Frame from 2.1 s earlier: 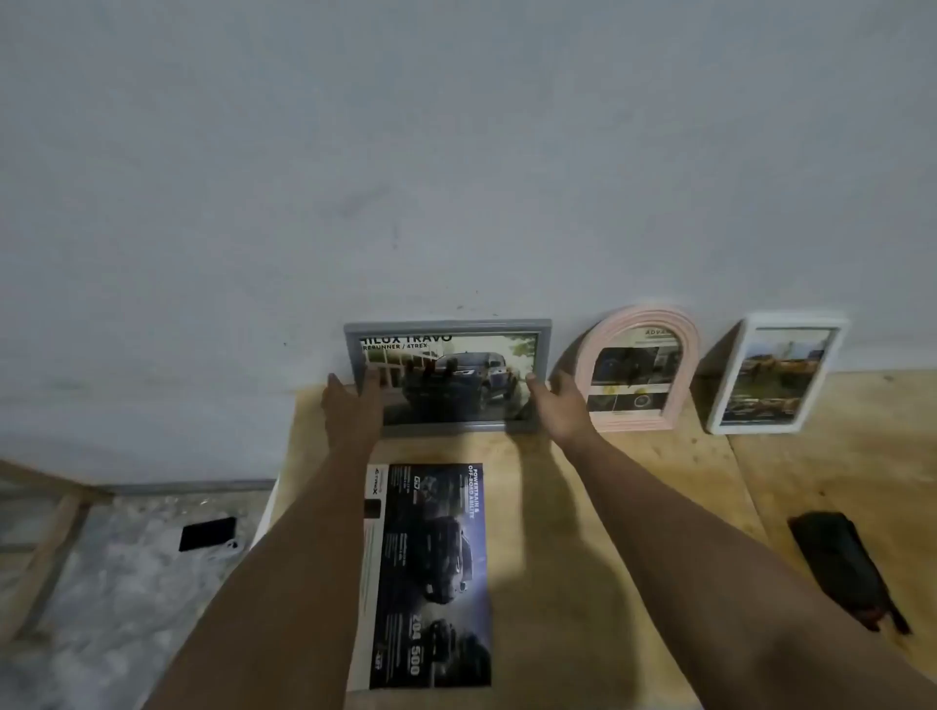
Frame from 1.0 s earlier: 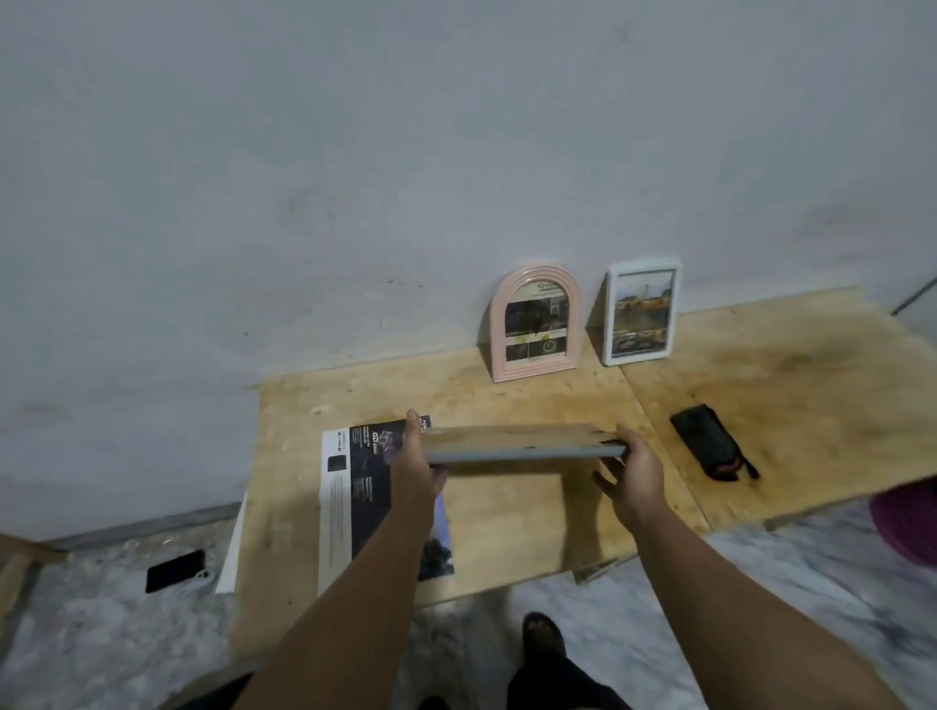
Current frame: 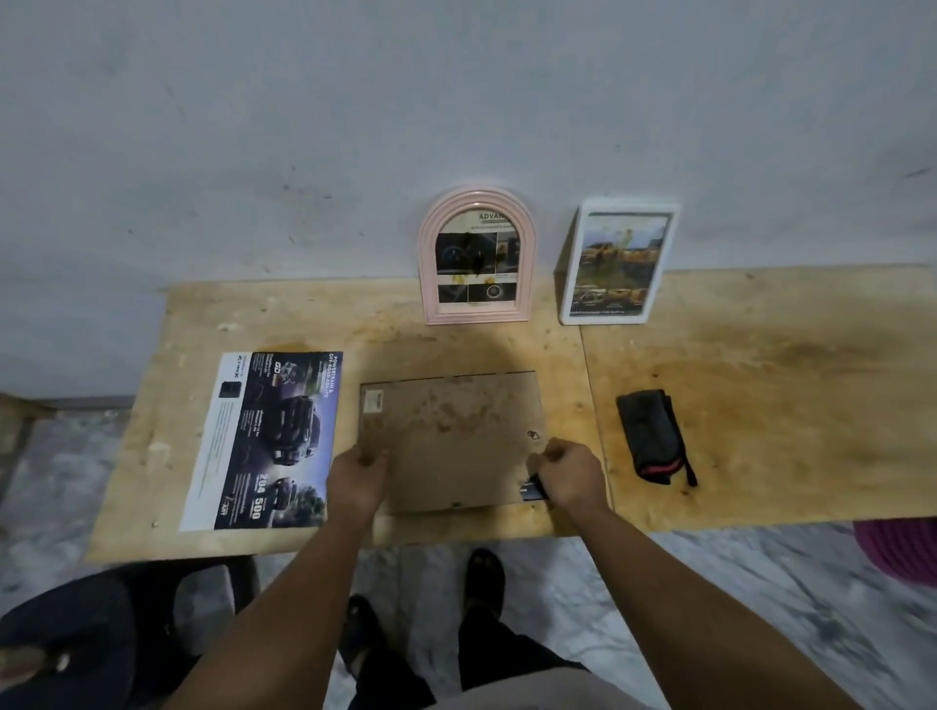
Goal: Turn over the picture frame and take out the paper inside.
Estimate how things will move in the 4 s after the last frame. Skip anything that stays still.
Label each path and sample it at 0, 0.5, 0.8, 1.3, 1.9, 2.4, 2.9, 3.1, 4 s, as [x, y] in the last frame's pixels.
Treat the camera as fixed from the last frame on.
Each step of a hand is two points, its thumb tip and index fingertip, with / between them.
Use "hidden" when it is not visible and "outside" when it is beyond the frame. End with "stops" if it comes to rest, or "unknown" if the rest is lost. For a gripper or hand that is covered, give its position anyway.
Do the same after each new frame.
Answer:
gray rectangular picture frame: [451, 442] [449, 443] [450, 443] [451, 443] [455, 444] [457, 442] [452, 439] [454, 440] [474, 436]
brown backing board: [451, 442] [452, 441] [454, 441] [456, 440] [468, 440] [506, 436] [682, 386] [711, 381] [681, 376]
brochure sheet with pickup truck and car seats: hidden hidden hidden hidden [371, 424] [371, 424] [371, 424] [371, 424] [470, 428]
left hand: [384, 453]/[371, 449] [384, 459]/[363, 448] [385, 461]/[360, 448] [385, 461]/[359, 445] [385, 475]/[371, 480] [391, 468]/[372, 465] [389, 475]/[378, 472] [390, 474]/[377, 471] [408, 483]/[387, 448]
right hand: [536, 463]/[544, 476] [544, 459]/[543, 476] [542, 474]/[540, 477] [532, 456]/[542, 462] [551, 453]/[553, 443] [597, 447]/[602, 411] [792, 399]/[798, 385] [826, 392]/[849, 396] [511, 450]/[558, 392]

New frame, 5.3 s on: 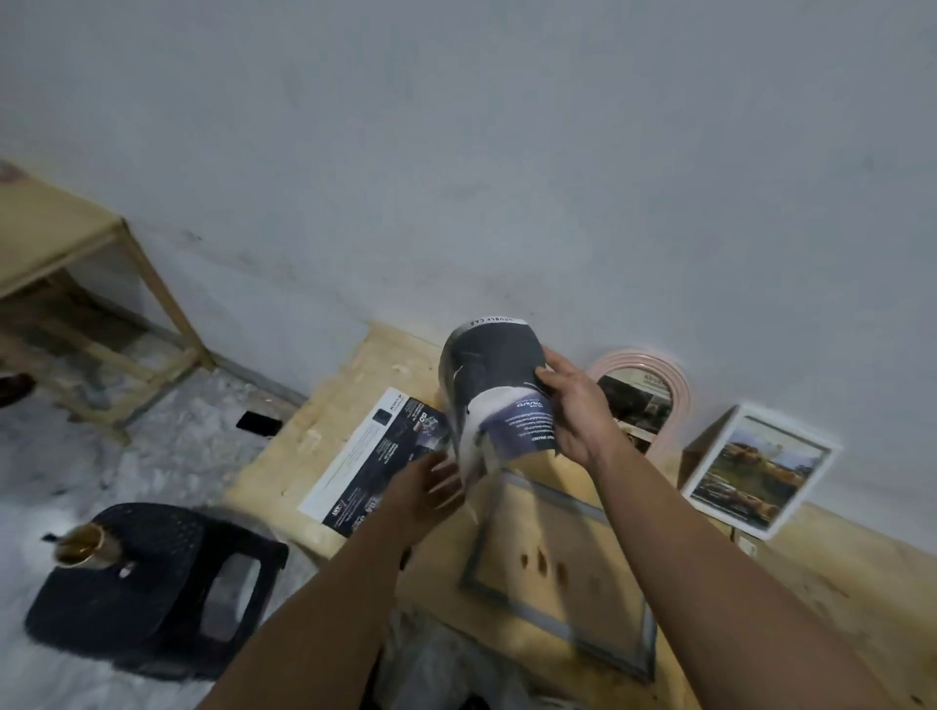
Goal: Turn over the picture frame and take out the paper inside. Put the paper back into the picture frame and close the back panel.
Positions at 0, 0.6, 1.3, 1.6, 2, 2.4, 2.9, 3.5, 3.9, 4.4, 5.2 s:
brown backing board: [802, 610] [802, 610] [802, 610] [802, 610] [802, 610] [802, 610] [802, 610] [802, 610] [802, 610] [813, 648] [790, 651]
brochure sheet with pickup truck and car seats: [498, 403] [319, 401] [318, 438] stops
car advert sheet with dashboard photo on reverse: [381, 468] [381, 468] [400, 478] [409, 481] [401, 476] [499, 457] [580, 562] [570, 564] [568, 560] [566, 565] [548, 559]
left hand: [443, 455]/[452, 466] [251, 437]/[257, 434] [305, 497]/[301, 459] [307, 506]/[304, 463] [315, 486]/[309, 450] [442, 452]/[445, 459] [495, 533]/[493, 528] [507, 571]/[482, 515] [509, 572]/[492, 512] [506, 563]/[491, 512] [494, 566]/[473, 526]
right hand: [536, 378]/[525, 353] [387, 374]/[393, 372] [386, 464]/[429, 415] [405, 472]/[454, 418] [415, 461]/[443, 435] [526, 452]/[536, 462] [646, 579]/[655, 582] [638, 602]/[649, 579] [627, 598]/[649, 578] [747, 599]/[761, 604] outside

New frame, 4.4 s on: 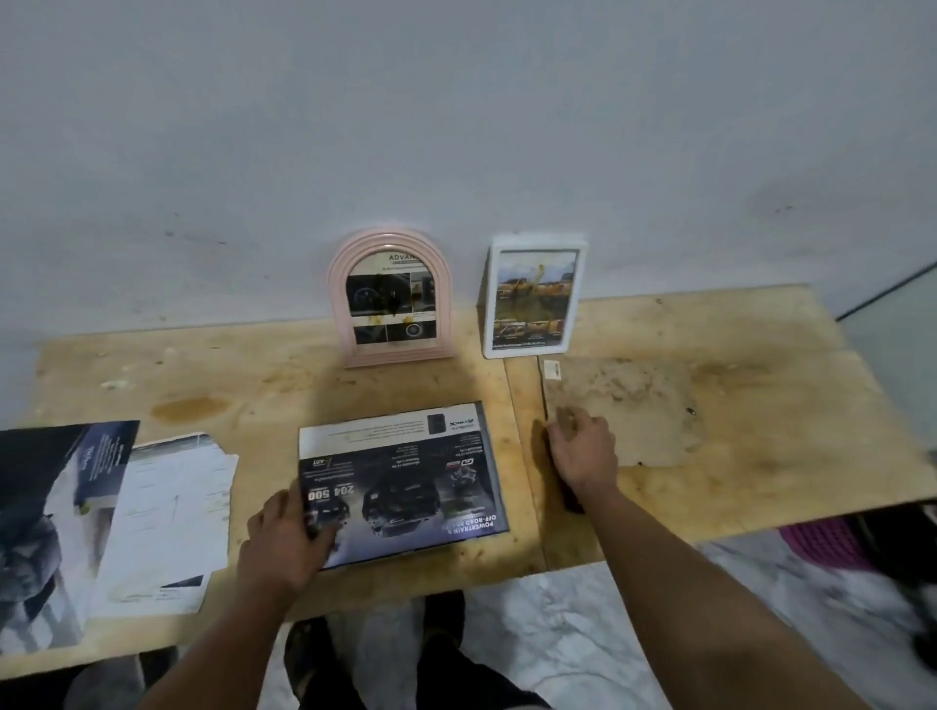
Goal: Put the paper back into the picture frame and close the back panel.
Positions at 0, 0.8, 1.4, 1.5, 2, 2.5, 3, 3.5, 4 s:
brown backing board: [622, 411] [614, 418] [623, 412] [627, 406] [470, 454] [417, 473] [413, 477] [417, 484] [415, 490]
car advert sheet with dashboard photo on reverse: [398, 485] [388, 482] [396, 483] [395, 485] [342, 494] hidden hidden hidden hidden
left hand: [335, 524]/[300, 484] [335, 527]/[297, 503] [341, 519]/[310, 504] [336, 520]/[304, 496] [317, 521]/[307, 480] [320, 531]/[295, 488] [318, 538]/[296, 489] [358, 478]/[333, 430] [359, 481]/[333, 432]
right hand: [551, 421]/[566, 414] [665, 444]/[728, 438] [689, 447]/[727, 422] [698, 447]/[730, 422] [528, 471]/[553, 435] [454, 499]/[490, 467] [451, 502]/[493, 473] [400, 471]/[423, 415] [400, 477]/[424, 416]

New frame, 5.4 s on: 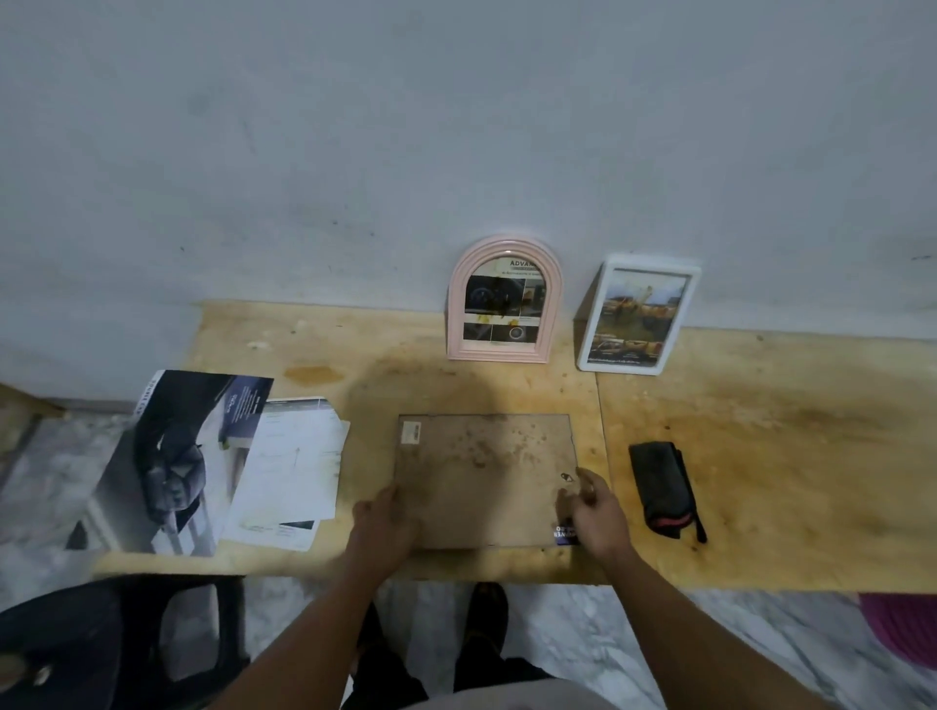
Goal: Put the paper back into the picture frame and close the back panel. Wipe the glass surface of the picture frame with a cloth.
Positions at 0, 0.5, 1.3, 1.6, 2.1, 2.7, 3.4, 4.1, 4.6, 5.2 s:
gray rectangular picture frame: [485, 480] [490, 454] [487, 475] stops
brown backing board: [485, 480] [491, 442] hidden hidden hidden hidden hidden hidden hidden hidden
black cloth with red trim: [663, 487] [663, 487] [663, 487] [660, 485] [622, 458] [478, 452] [439, 457] [437, 468] [441, 446] [438, 444]
left hand: [418, 521]/[393, 487] [365, 457]/[390, 446] [399, 460]/[401, 453] [401, 462]/[403, 455] [423, 475]/[410, 462] [439, 514]/[396, 450] [437, 540]/[396, 457] stops
right hand: [567, 495]/[570, 477] [597, 446]/[582, 453] [620, 453]/[613, 452] [653, 477]/[681, 480] [618, 446]/[601, 453] [478, 430]/[478, 452] [443, 451]/[449, 459] [436, 472]/[440, 456] [441, 436]/[450, 437] [443, 435]/[435, 421]

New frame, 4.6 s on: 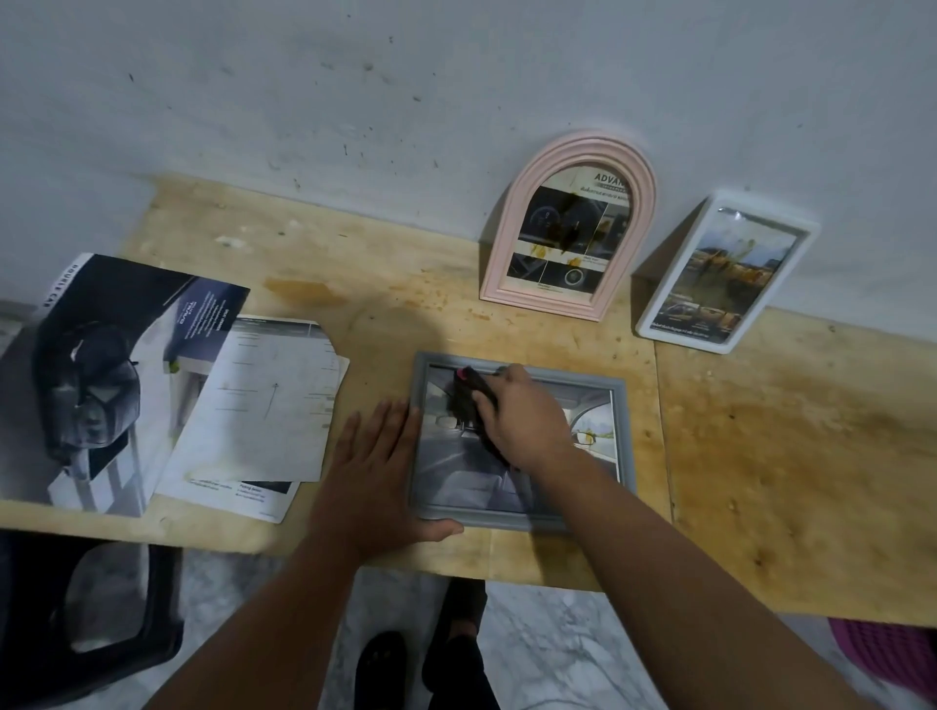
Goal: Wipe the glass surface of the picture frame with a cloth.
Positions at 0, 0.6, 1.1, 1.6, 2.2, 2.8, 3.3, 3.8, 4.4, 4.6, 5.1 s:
black cloth with red trim: [474, 405] [469, 402] [463, 441] [448, 471] [481, 477] [493, 460] [485, 437] [502, 428] [496, 430] [494, 500] [527, 438]
right hand: [476, 392]/[482, 395] [475, 391]/[464, 373] [477, 427]/[456, 417] [460, 477]/[441, 464] [486, 489]/[470, 465] [500, 466]/[486, 439] [493, 441]/[488, 419] [512, 433]/[504, 415] [504, 437]/[488, 411] [501, 504]/[478, 483] [535, 439]/[518, 427]

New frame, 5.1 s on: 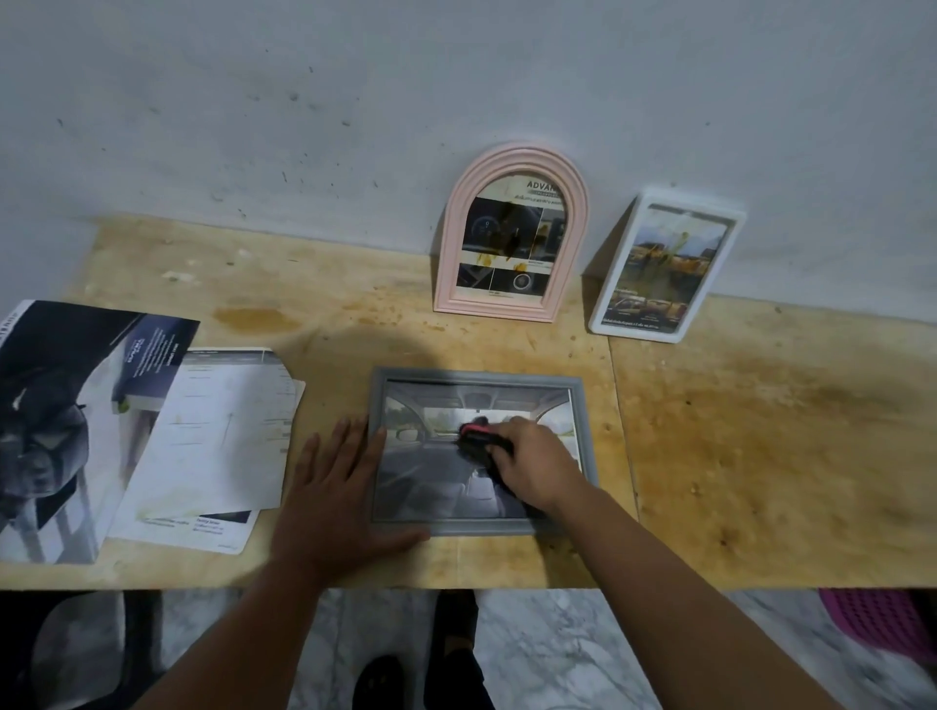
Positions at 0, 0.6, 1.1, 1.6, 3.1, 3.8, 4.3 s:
black cloth with red trim: [483, 444] [486, 423] [510, 394] [488, 478] [519, 439] [535, 473] [549, 459]
right hand: [493, 444]/[478, 434] [496, 428]/[486, 413] [523, 414]/[512, 386] [500, 506]/[488, 471] [525, 452]/[523, 432] [546, 484]/[536, 464] [561, 469]/[560, 455]

